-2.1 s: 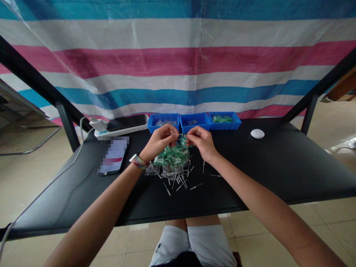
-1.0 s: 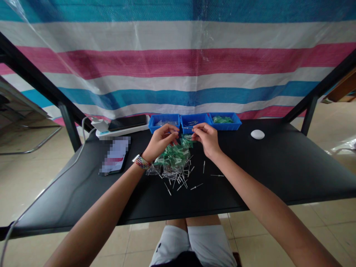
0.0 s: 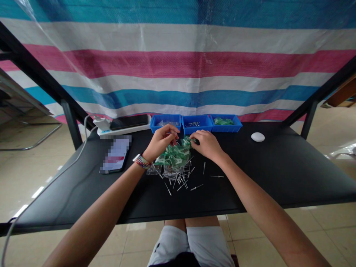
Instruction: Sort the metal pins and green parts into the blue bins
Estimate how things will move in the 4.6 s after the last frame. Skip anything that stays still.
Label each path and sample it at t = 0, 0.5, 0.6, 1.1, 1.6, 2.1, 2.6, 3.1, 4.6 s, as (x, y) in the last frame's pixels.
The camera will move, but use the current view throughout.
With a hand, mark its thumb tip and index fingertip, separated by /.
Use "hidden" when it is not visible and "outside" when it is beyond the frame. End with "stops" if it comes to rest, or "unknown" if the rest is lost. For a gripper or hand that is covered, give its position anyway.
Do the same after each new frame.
small bag of green parts: (188, 141) (189, 140) (192, 136) (185, 137) (185, 135) (185, 133) (192, 128) (221, 120) (223, 121)
left hand: (178, 134)/(179, 133) (179, 136)/(180, 134) (180, 135)/(180, 134) (184, 136)/(177, 141) (183, 133)/(177, 137) (182, 133)/(181, 137) (185, 137)/(184, 136) (183, 138)/(184, 140) (186, 142)/(186, 140)
right hand: (193, 141)/(190, 141) (198, 138)/(192, 137) (198, 136)/(193, 134) (190, 134)/(191, 134) (187, 136)/(189, 140) (191, 135)/(186, 129) (196, 127)/(196, 125) (232, 123)/(226, 121) (195, 135)/(193, 138)

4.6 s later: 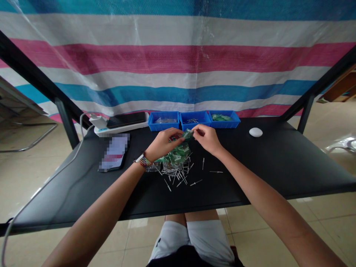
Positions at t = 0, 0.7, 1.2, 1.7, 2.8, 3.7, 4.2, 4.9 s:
small bag of green parts: (187, 136) (187, 131) (187, 128) (186, 130) (218, 117) (221, 117) stops
left hand: (184, 139)/(185, 137) (186, 136)/(182, 140) (182, 130)/(180, 136) (184, 134)/(181, 132) (177, 131)/(182, 130) (180, 132)/(180, 133) (185, 136)/(180, 139) (186, 137)/(182, 136)
right hand: (193, 131)/(192, 134) (187, 131)/(188, 134) (189, 132)/(187, 130) (193, 131)/(193, 119) (219, 120)/(221, 116) (189, 140)/(188, 137) (187, 134)/(189, 133) (193, 125)/(189, 131)

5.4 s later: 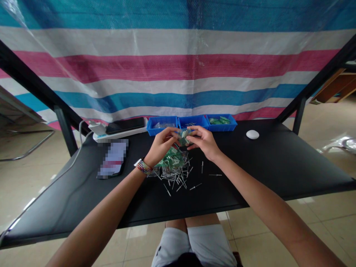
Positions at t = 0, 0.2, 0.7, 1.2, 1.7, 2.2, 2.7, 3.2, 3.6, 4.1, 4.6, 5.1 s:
small bag of green parts: (184, 136) (185, 138) (214, 117) (217, 121) (219, 120) (219, 120) (219, 120) (219, 120) (219, 120) hidden hidden hidden
small bag of green parts: hidden hidden hidden hidden (174, 156) (173, 156) (185, 140) (185, 139) (186, 138) (200, 122) (217, 121) (218, 120)
left hand: (180, 137)/(182, 133) (183, 140)/(182, 138) (180, 138)/(181, 135) (179, 138)/(180, 138) (173, 132)/(175, 133) (174, 133)/(176, 135) (185, 141)/(181, 139) (184, 138)/(181, 138) (181, 136)/(178, 131) (179, 135)/(179, 127) (186, 166)/(191, 164) (185, 154)/(191, 152)
right hand: (186, 138)/(187, 130) (186, 137)/(188, 134) (214, 118)/(214, 116) (217, 127)/(213, 122) (187, 151)/(184, 150) (178, 158)/(175, 161) (188, 136)/(188, 137) (186, 137)/(186, 138) (190, 138)/(184, 133) (203, 124)/(203, 121) (222, 123)/(219, 120) (210, 125)/(206, 124)

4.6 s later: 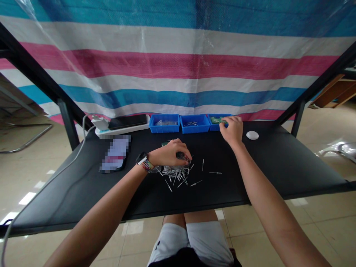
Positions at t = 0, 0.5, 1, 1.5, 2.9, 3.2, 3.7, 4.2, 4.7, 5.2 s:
small clear bag of parts: (179, 157) (179, 161) (182, 134) (186, 131) (168, 122) (168, 122) (168, 122) (168, 122) hidden hidden
small clear bag of parts: hidden hidden hidden hidden (183, 153) (184, 143) (185, 137) (185, 134) (166, 124) (167, 122)
left hand: (187, 163)/(191, 161) (186, 151)/(192, 149) (179, 130)/(179, 125) (183, 131)/(182, 134) (161, 124)/(161, 122) (175, 129)/(175, 132) (185, 139)/(182, 140) (182, 133)/(184, 137) (167, 125)/(167, 127) (166, 125)/(166, 124)
right hand: (223, 123)/(220, 120) (211, 124)/(207, 123) (185, 137)/(186, 138) (190, 132)/(188, 129) (185, 151)/(187, 152) (186, 140)/(189, 141) (187, 136)/(188, 136) (190, 135)/(185, 132) (186, 145)/(181, 148) (177, 166)/(174, 159)

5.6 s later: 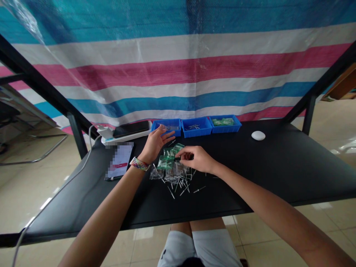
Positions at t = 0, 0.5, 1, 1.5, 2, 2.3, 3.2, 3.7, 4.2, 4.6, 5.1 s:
small clear bag of parts: (181, 159) (188, 143) (187, 138) (185, 139) (185, 139) (172, 134) (169, 128) stops
small clear bag of parts: hidden hidden hidden hidden hidden hidden (174, 173) (176, 167) (184, 141) stops
left hand: (168, 129)/(165, 130) (173, 132)/(176, 139) (185, 141)/(182, 144) (185, 140)/(180, 146) (184, 138)/(182, 145) (177, 133)/(175, 138) (170, 136)/(170, 130) (167, 133)/(168, 128) (185, 143)/(183, 142) (183, 140)/(181, 143) (183, 140)/(181, 141)
right hand: (181, 162)/(176, 159) (190, 139)/(191, 136) (189, 140)/(190, 134) (189, 140)/(188, 140) (190, 142)/(185, 135) (191, 143)/(185, 140) (173, 175)/(176, 170) (177, 164)/(177, 169) (187, 140)/(187, 139) (187, 140)/(187, 141) (189, 142)/(186, 134)

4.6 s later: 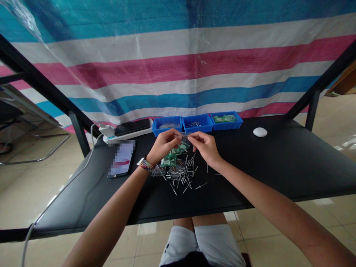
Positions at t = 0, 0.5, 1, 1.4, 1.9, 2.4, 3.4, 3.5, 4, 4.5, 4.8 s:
small clear bag of parts: (184, 139) (184, 136) (168, 126) stops
silver metal pin: hidden hidden hidden hidden hidden (160, 163) (181, 137) (182, 135) (184, 136) (186, 134) (200, 123)
left hand: (183, 137)/(181, 140) (184, 137)/(182, 139) (169, 130)/(169, 130) (163, 128)/(164, 127) (163, 129)/(165, 128) (164, 130)/(166, 129) (180, 137)/(178, 143) (180, 137)/(178, 142) (181, 137)/(180, 141) (183, 139)/(181, 139) (182, 142)/(183, 142)
right hand: (187, 137)/(188, 139) (190, 139)/(186, 131) (190, 143)/(183, 138) (180, 159)/(173, 161) (156, 189)/(153, 169) (162, 168)/(164, 168) (183, 139)/(186, 138) (184, 137)/(187, 137) (186, 135)/(189, 135) (190, 132)/(193, 132) (203, 123)/(203, 123)

